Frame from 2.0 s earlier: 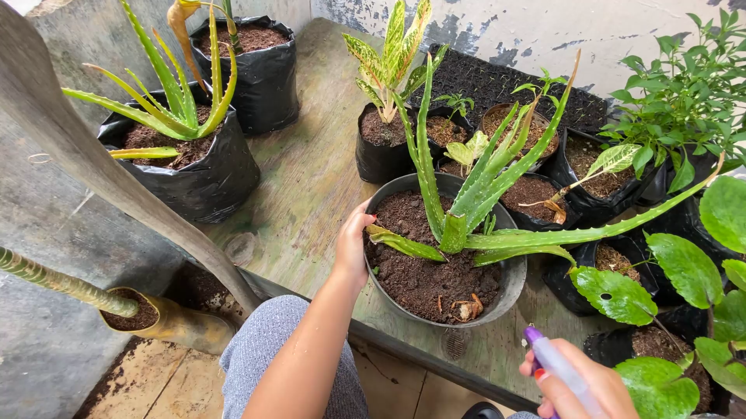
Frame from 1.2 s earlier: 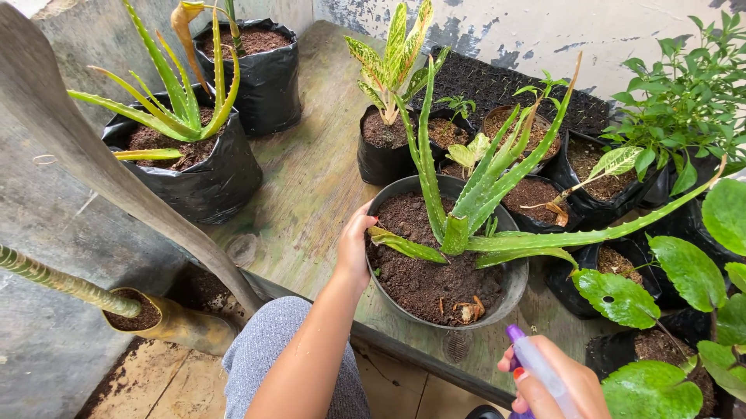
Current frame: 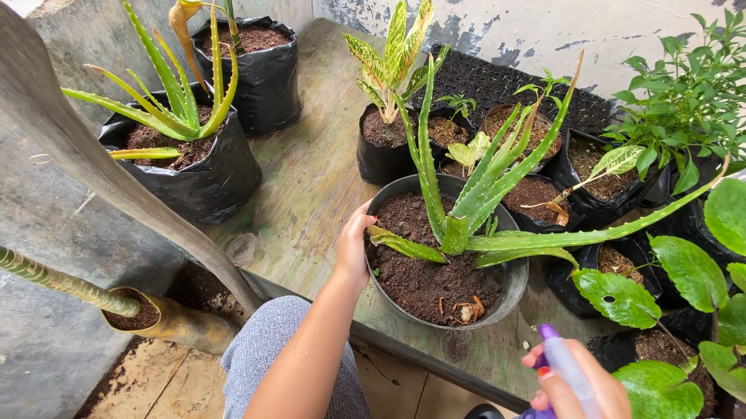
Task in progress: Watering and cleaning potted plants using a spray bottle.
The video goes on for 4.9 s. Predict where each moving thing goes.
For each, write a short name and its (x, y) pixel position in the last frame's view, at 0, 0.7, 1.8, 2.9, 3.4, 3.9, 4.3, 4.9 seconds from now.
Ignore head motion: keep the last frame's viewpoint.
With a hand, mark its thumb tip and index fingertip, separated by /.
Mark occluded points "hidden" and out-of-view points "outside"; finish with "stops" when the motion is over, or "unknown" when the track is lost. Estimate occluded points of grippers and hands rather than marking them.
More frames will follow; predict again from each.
purple spray bottle: (563, 378) (598, 388) (551, 389) (461, 396) (449, 391) (468, 383) (490, 375) (528, 354)
left hand: (370, 220)/(381, 196) (370, 220)/(381, 197) (370, 220)/(382, 197) (376, 199)/(394, 179) (373, 209)/(400, 178) (365, 220)/(387, 185) (360, 244)/(365, 202) (371, 268)/(357, 224)
right hand: (549, 376)/(540, 358) (607, 378)/(593, 345) (538, 389)/(525, 368) (467, 370)/(472, 346) (431, 369)/(466, 321) unknown

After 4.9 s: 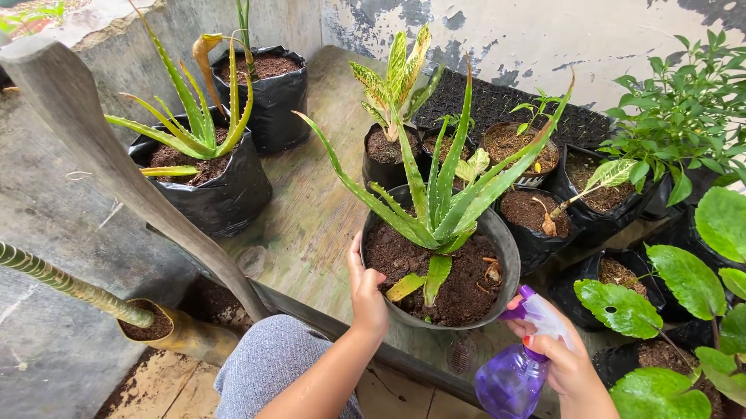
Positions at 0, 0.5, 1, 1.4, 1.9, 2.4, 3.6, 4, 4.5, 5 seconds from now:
purple spray bottle: (527, 353) (559, 379) (554, 391) (554, 389) (567, 378) (579, 369) (569, 371) (533, 380) (501, 367) (512, 373)
left hand: (375, 271)/(363, 230) (345, 233)/(364, 224) (358, 229)/(369, 217) stops
right hand: (533, 339)/(518, 293) (558, 366)/(536, 319) (552, 386)/(534, 343) (557, 382)/(547, 330) (582, 371)/(556, 328) (597, 355)/(577, 307) (579, 361)/(558, 314) (527, 384)/(506, 354) (497, 368)/(478, 336) (507, 379)/(487, 347)

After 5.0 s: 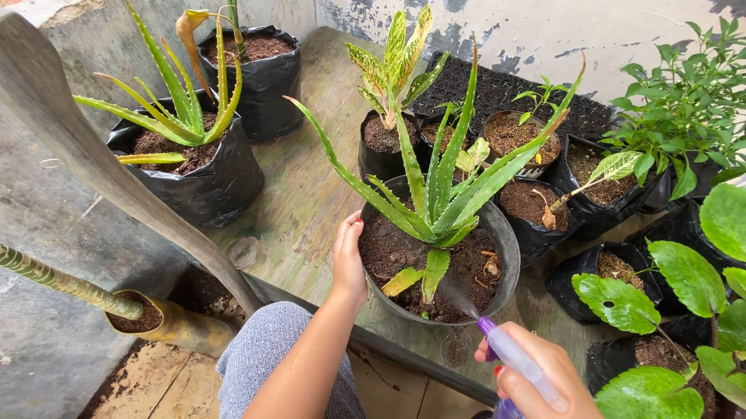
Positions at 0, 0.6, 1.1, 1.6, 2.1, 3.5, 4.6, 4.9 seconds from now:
purple spray bottle: (511, 372) (508, 373) (542, 365) (548, 364) (545, 357) (567, 348) (514, 362) (526, 362)
right hand: (506, 378)/(485, 345) (500, 377)/(482, 351) (536, 348)/(524, 327) (547, 352)/(531, 323) (548, 339)/(527, 302) (573, 327)/(560, 289) (506, 355)/(492, 328) (514, 352)/(502, 326)

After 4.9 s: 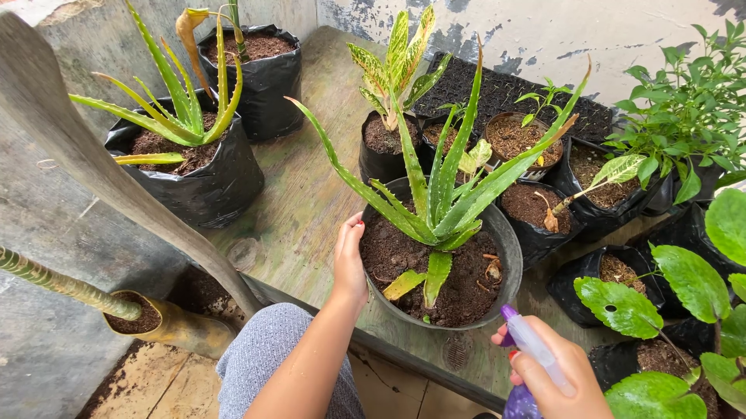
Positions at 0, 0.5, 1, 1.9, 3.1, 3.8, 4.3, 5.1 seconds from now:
purple spray bottle: (528, 367) (517, 373) (498, 381) (500, 389) (567, 345) (547, 387) (530, 384) (578, 379)
left hand: (357, 227)/(366, 215) (346, 216)/(363, 207) (365, 196)/(376, 186) (369, 216)/(381, 207) (358, 246)/(359, 228) (345, 232)/(362, 221) stops
right hand: (516, 357)/(504, 330) (513, 369)/(499, 344) (504, 375)/(501, 331) (510, 387)/(494, 334) (564, 314)/(541, 273) (526, 373)/(506, 353) (513, 380)/(499, 365) (574, 371)/(549, 319)

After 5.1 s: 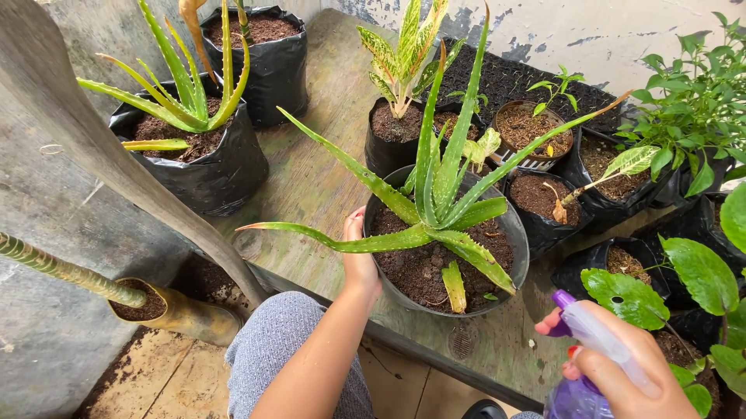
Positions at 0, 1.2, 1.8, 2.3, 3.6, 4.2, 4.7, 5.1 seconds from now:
purple spray bottle: (587, 363) (546, 361) (544, 367) (541, 370) (556, 359) (589, 357) (548, 370) (533, 374)
right hand: (583, 355)/(558, 305) (543, 358)/(518, 316) (535, 368)/(517, 343) (534, 369)/(518, 347) (559, 348)/(542, 318) (577, 339)/(568, 317) (537, 374)/(525, 352) (523, 390)/(509, 362)

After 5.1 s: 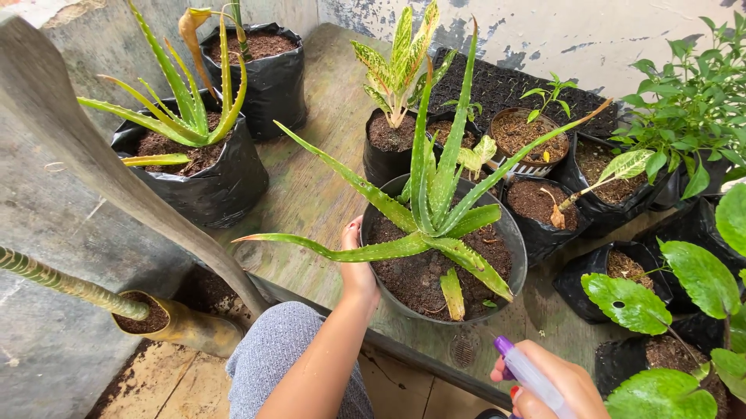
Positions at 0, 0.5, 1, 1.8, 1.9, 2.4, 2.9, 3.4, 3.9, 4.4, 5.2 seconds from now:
purple spray bottle: (530, 382) (566, 379) (631, 380) (501, 381) (496, 384) (495, 377) (550, 353) (577, 336) (651, 383) (589, 379) (626, 381)
aloe vera plant in round gray pot: (443, 248) (443, 248) (443, 248) (443, 248) (440, 251) (441, 248) (454, 249) (462, 247) stops
left hand: (349, 226)/(363, 216) (350, 226)/(366, 216) (352, 227)/(368, 217) (373, 216)/(381, 185) (372, 221)/(383, 185) (370, 226)/(379, 187) (393, 268)/(375, 220) (374, 255)/(381, 229) (356, 234)/(378, 227) (366, 233)/(387, 229) (354, 230)/(377, 214)
right hand: (520, 398)/(506, 370) (564, 380)/(543, 341) (638, 363)/(619, 325) (495, 337)/(498, 318) (487, 327)/(494, 310) (472, 339)/(492, 294) (572, 332)/(546, 283) (588, 308)/(563, 270) (664, 364)/(626, 333) (589, 384)/(562, 352) (612, 343)/(588, 336)

